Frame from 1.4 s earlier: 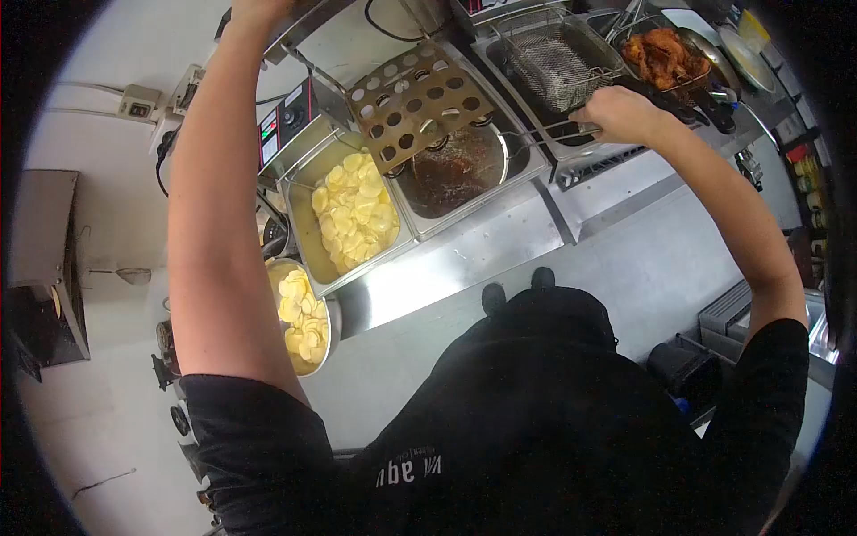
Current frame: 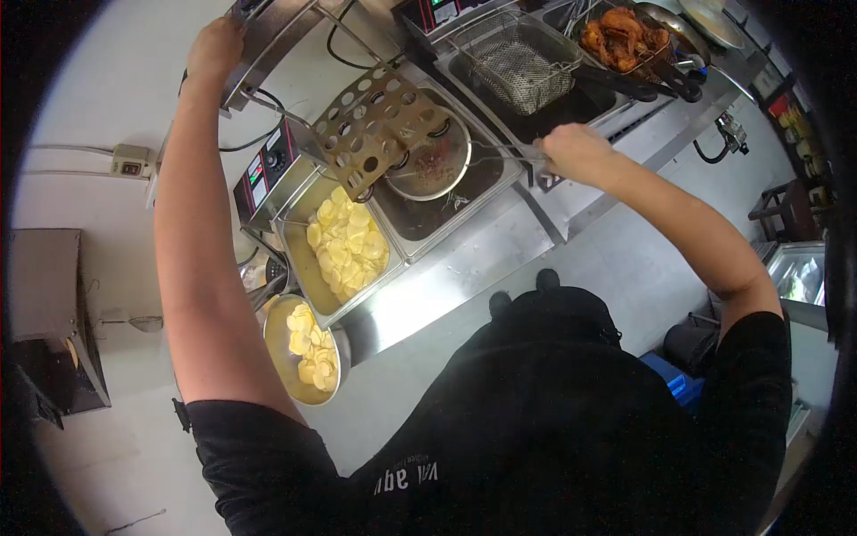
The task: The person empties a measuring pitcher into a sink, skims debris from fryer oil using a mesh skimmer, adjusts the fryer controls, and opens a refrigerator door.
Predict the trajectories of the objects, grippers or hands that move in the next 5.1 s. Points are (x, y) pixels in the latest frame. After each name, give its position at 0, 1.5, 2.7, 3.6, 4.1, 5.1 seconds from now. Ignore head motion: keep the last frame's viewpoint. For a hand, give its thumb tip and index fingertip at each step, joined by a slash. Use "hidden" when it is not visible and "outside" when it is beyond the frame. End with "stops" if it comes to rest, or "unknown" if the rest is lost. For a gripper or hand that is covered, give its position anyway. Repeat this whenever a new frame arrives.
round mesh skimmer: (431, 158) (431, 186) (408, 150) (416, 199) (414, 181) (416, 175)
left hand: (241, 24)/(234, 28) (240, 20)/(238, 18) (242, 37)/(240, 45) (232, 35)/(236, 36) (230, 40)/(235, 41) (230, 41)/(233, 43)
right hand: (559, 169)/(557, 158) (558, 171)/(565, 164) (534, 107)/(505, 93) (565, 162)/(557, 151) (525, 180)/(527, 171) (535, 106)/(508, 96)

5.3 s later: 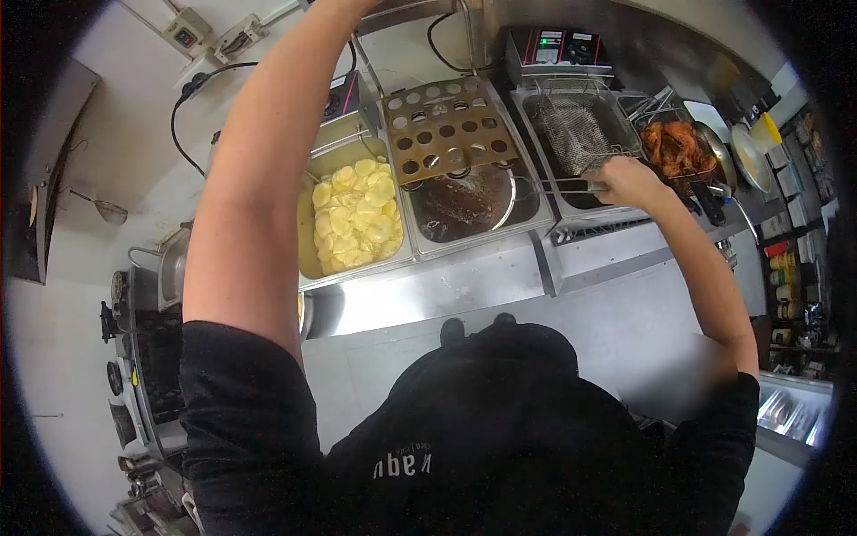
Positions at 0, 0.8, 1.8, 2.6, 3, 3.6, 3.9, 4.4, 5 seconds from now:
round mesh skimmer: (467, 201) (463, 202) (468, 159) (472, 196) (477, 209) (472, 183) (478, 162) (473, 186) (482, 197)
right hand: (609, 195)/(591, 175) (598, 214)/(618, 222) (601, 173)/(584, 146) (617, 211)/(602, 191) (618, 220)/(609, 207) (573, 236)/(576, 231) (589, 205)/(589, 195) (597, 183)/(584, 171) (623, 226)/(611, 206)

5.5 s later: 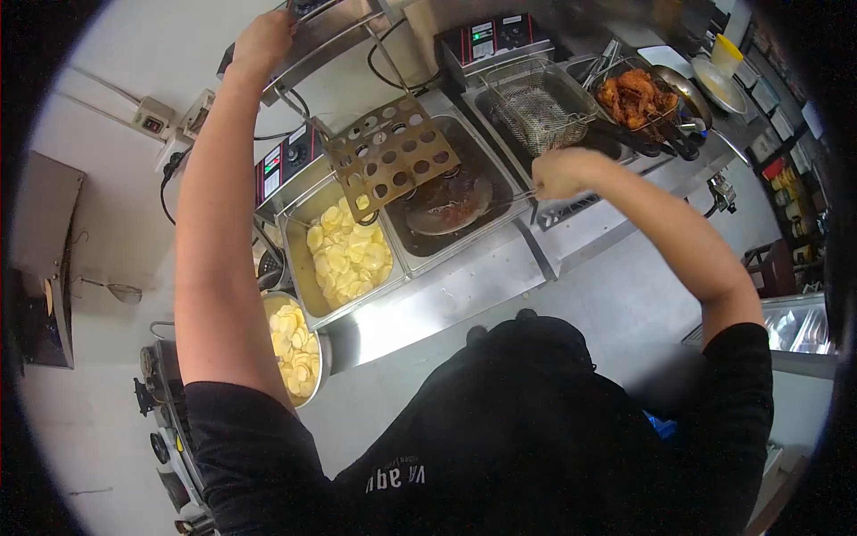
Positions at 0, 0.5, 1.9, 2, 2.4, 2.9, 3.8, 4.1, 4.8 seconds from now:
round mesh skimmer: (449, 205) (439, 177) (447, 216) (450, 214) (442, 191) (442, 153) (447, 198) (456, 218) (445, 183)
right hand: (548, 198)/(554, 195) (555, 203)/(553, 194) (580, 185)/(573, 179) (572, 187)/(571, 181) (542, 211)/(543, 205) (560, 168)/(547, 149) (583, 182)/(570, 168) (585, 186)/(580, 179) (559, 205)/(562, 201)

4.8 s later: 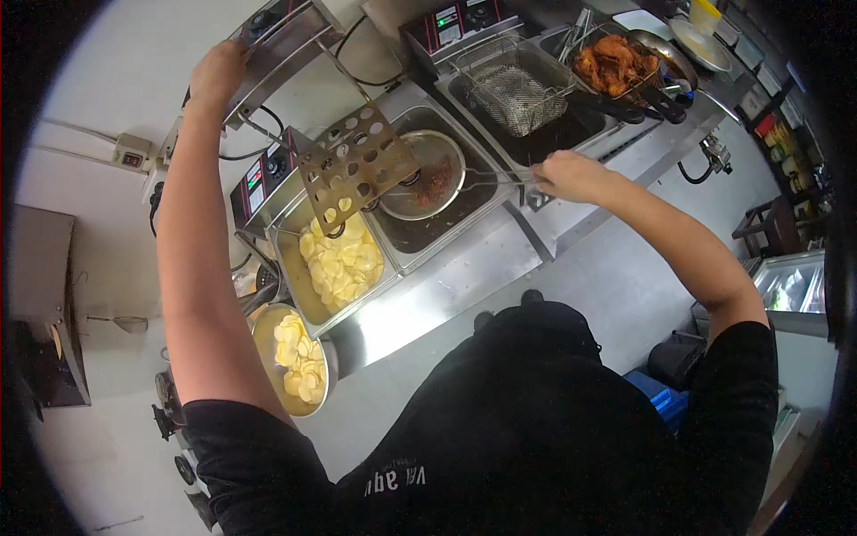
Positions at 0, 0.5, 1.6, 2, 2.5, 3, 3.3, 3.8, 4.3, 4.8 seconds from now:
round mesh skimmer: (423, 177) (422, 151) (430, 211) (422, 182) (419, 153) (424, 192) (425, 192) (427, 212) (416, 181) (417, 146)
left hand: (243, 54)/(241, 53) (241, 51)/(237, 48) (239, 53)/(236, 47) (240, 55)/(236, 49) (238, 55)/(234, 52) (242, 62)/(233, 70) (245, 59)/(236, 66) (246, 52)/(242, 45) (245, 57)/(242, 51) (247, 59)/(239, 66)
right hand: (543, 184)/(547, 180) (531, 127)/(513, 116) (544, 154)/(557, 153) (521, 189)/(532, 181) (543, 150)/(528, 131) (539, 133)/(531, 125) (561, 141)/(542, 129) (563, 153)/(556, 149) (530, 174)/(526, 167) (535, 110)/(507, 100)

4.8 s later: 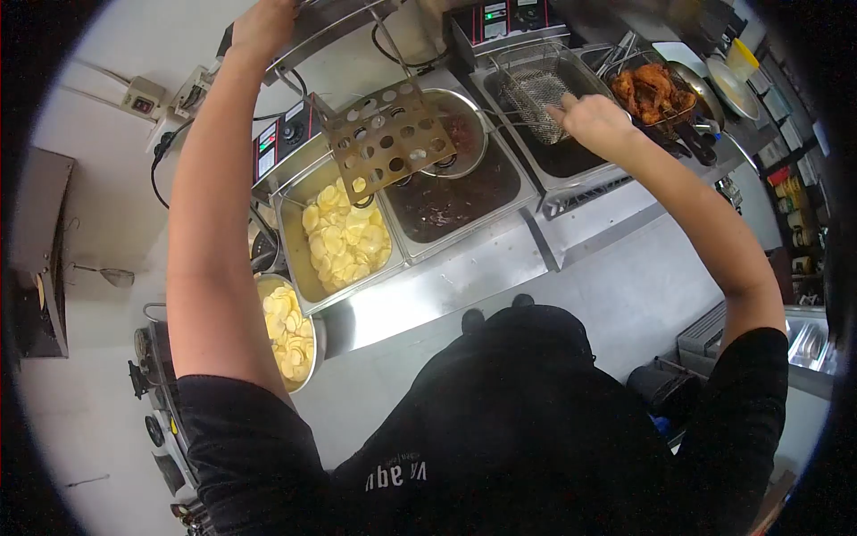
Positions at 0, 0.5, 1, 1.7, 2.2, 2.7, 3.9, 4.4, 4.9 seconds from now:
round mesh skimmer: (451, 135) (451, 183) (459, 165) (525, 102) (502, 145) (540, 101) (552, 74) stops
fryer control head with heating element and perforated plate: (383, 126) (378, 136) (378, 124) (388, 127) (391, 77) (396, 77) (394, 64) stops
left hand: (288, 14)/(277, 20) (286, 26)/(278, 28) (289, 23)/(288, 19) (310, 31)/(310, 31) (363, 54)/(363, 52) (385, 81)/(385, 80) (573, 233)/(570, 233) (674, 320)/(684, 289) (765, 329)/(767, 321)
right hand: (576, 124)/(549, 107) (589, 153)/(569, 143) (630, 157)/(603, 136) (739, 141)/(712, 105) (718, 180)/(693, 147) (742, 178)/(725, 148) (650, 207)/(669, 161) (731, 375)/(731, 370) (747, 385)/(746, 381)

